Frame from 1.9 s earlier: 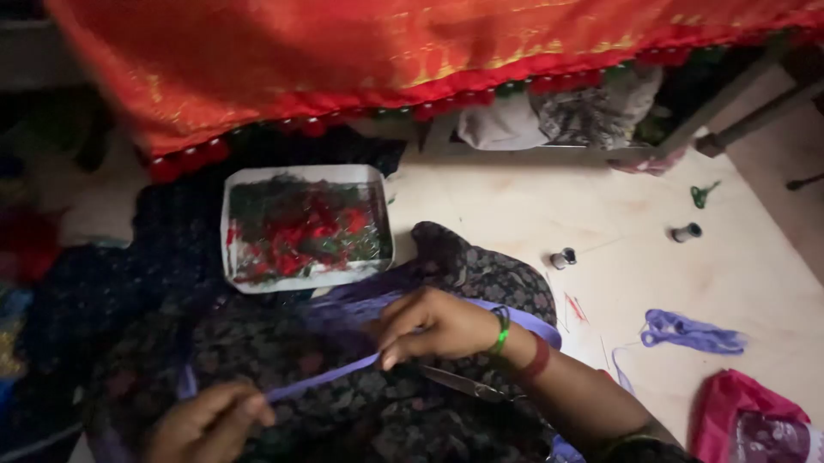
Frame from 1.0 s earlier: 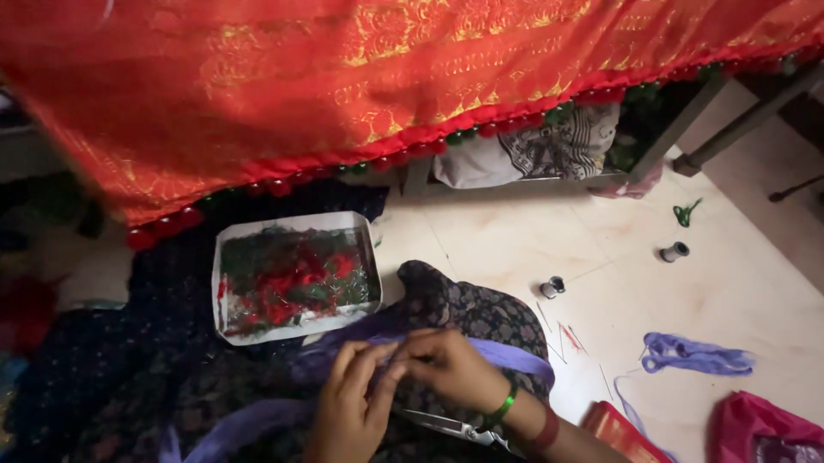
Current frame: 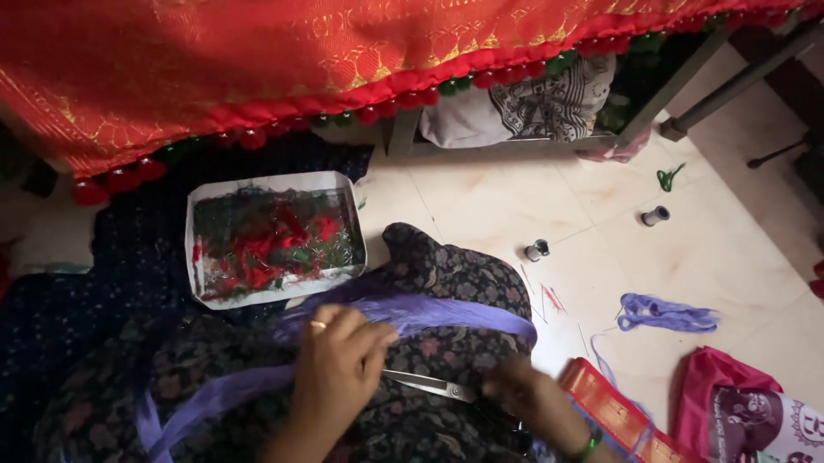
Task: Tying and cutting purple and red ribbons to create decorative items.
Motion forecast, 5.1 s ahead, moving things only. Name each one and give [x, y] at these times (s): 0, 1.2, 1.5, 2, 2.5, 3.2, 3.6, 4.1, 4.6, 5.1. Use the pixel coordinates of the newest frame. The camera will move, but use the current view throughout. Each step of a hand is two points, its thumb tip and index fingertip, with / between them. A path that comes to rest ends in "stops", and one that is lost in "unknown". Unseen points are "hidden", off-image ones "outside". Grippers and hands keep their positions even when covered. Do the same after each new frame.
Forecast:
metal scissors with black handles: [453, 390] [423, 341] [455, 385] [439, 380] stops
thin purple thread strand: [389, 334] [368, 282] [359, 268] [362, 260] [372, 289] [381, 300] [371, 315] [367, 325] [370, 343] [375, 325]
sewing needle: hidden hidden hidden hidden hidden [506, 245] [399, 314] [395, 304] [390, 295] [386, 286]
left hand: [389, 340]/[389, 334] [360, 281]/[357, 286] [350, 275]/[344, 273] [352, 269]/[351, 263] [368, 296]/[367, 295] [384, 312]/[382, 308] [359, 318]/[360, 316] [361, 328]/[360, 327] [369, 350]/[367, 354] [369, 330]/[367, 318]
right hand: [493, 394]/[487, 376] [457, 420]/[457, 403] [489, 445]/[502, 419] [567, 296]/[567, 296] [506, 258]/[518, 252] [522, 246]/[525, 245] [411, 312]/[419, 309] [416, 313]/[396, 305] [379, 344]/[379, 339] [385, 319]/[387, 319]

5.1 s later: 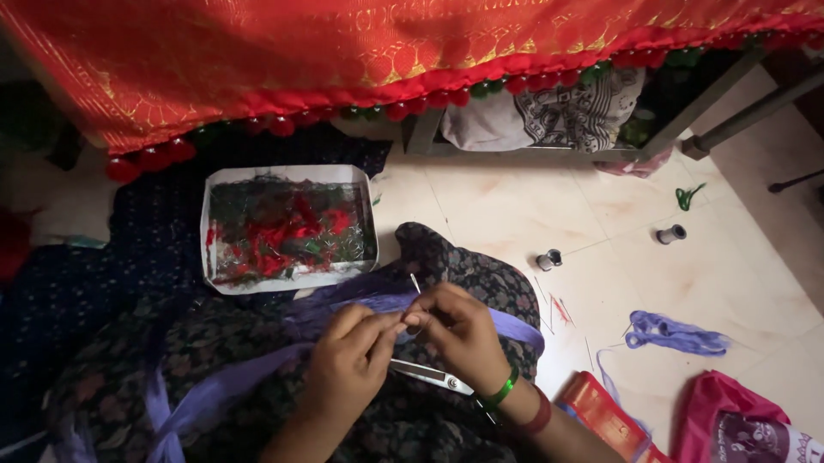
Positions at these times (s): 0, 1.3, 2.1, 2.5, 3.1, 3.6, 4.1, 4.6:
thin purple thread strand: [403, 322] [389, 319] [396, 320] [395, 310] [425, 302] [381, 316] [471, 302] outside
sewing needle: [415, 283] [399, 320] hidden hidden hidden hidden hidden hidden
left hand: [397, 327]/[397, 315] [388, 315]/[388, 310] [398, 333]/[399, 329] [402, 324]/[401, 314] [399, 342]/[401, 335] [309, 380]/[326, 383] [408, 303]/[425, 306] [324, 280]/[327, 274]
right hand: [412, 316]/[413, 316] [405, 335]/[407, 329] [412, 327]/[402, 320] [413, 299]/[410, 301] [472, 284]/[462, 272] [453, 274]/[448, 264] [523, 322]/[518, 299] [778, 312]/[772, 306]

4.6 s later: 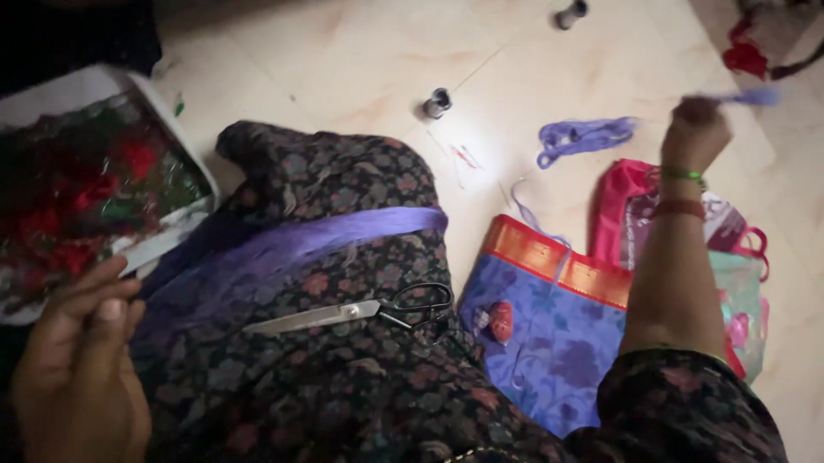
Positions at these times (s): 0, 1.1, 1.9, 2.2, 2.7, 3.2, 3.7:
thin purple thread strand: [747, 98] hidden [671, 432] stops
thick purple thread bundle: [296, 244] [417, 216] [196, 160] [126, 185] [174, 153] [187, 175] [168, 245]
left hand: [119, 304]/[123, 291] [393, 300]/[395, 220] [70, 279]/[18, 209] outside outside outside [224, 266]/[221, 268]
right hand: [688, 106]/[683, 101] [430, 225]/[424, 209] [226, 191]/[205, 180] [261, 186]/[247, 168] [213, 189]/[211, 186] [334, 192]/[326, 192] [272, 295]/[243, 234]

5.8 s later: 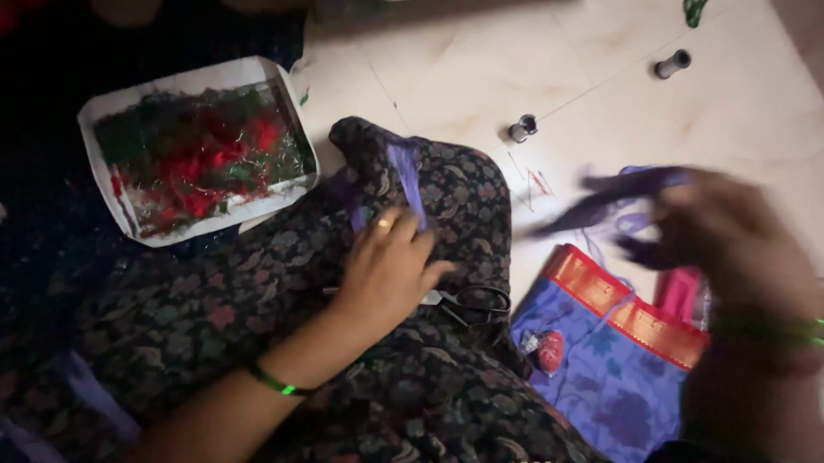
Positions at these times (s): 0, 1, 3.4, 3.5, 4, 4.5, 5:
thick purple thread bundle: [618, 193] [474, 208] outside [416, 47] [364, 73] [392, 206] [398, 71]
left hand: [453, 272]/[434, 232] [430, 207]/[402, 218] outside outside outside/[327, 13] [329, 89]/[392, 83] [341, 69]/[332, 27]
right hand: [682, 214]/[681, 231] [612, 257]/[607, 255] unknown

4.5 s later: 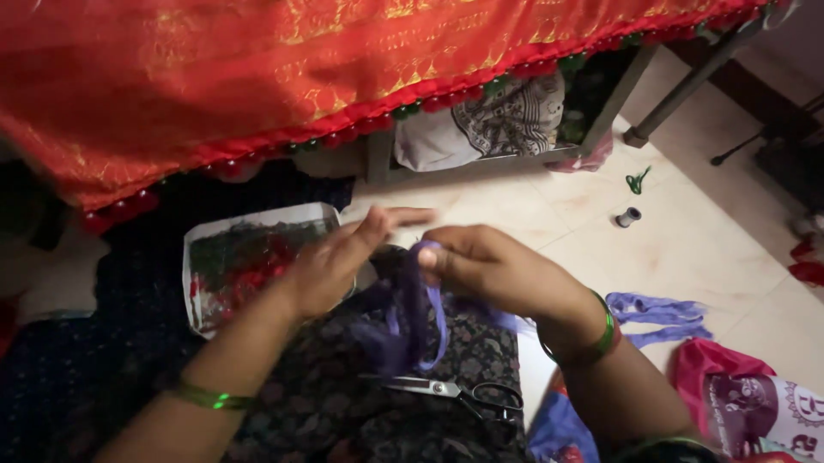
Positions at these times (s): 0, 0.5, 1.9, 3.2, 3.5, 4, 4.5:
thick purple thread bundle: [415, 289] [417, 211] [331, 248] [369, 200] [354, 234] [369, 250] [349, 285]
left hand: [383, 221]/[413, 218] [391, 211]/[384, 191] [352, 187]/[353, 172] [339, 202]/[322, 184] [367, 200]/[361, 183] [296, 232]/[285, 240] [380, 246]/[368, 251]
right hand: [428, 253]/[438, 283] [511, 226]/[506, 253] [364, 218]/[370, 215] [458, 205]/[452, 203] [413, 212]/[399, 183] [474, 255]/[467, 265] [388, 276]/[370, 251]

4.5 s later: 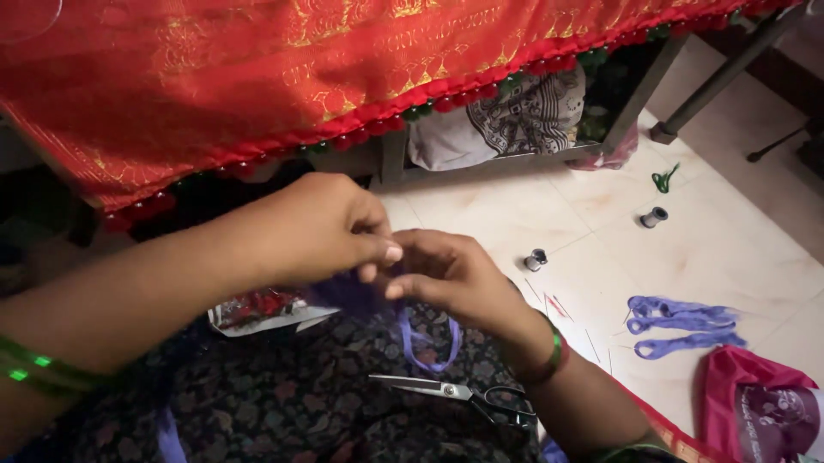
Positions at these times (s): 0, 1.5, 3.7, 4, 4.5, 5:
thick purple thread bundle: [360, 289] [381, 280] hidden [437, 327] [392, 333] [386, 324]
left hand: [392, 251]/[381, 256] [313, 274]/[300, 302] outside [368, 444]/[348, 356] [348, 345]/[364, 377] [369, 335]/[381, 368]
right hand: [400, 281]/[383, 256] [484, 283]/[480, 293] unknown

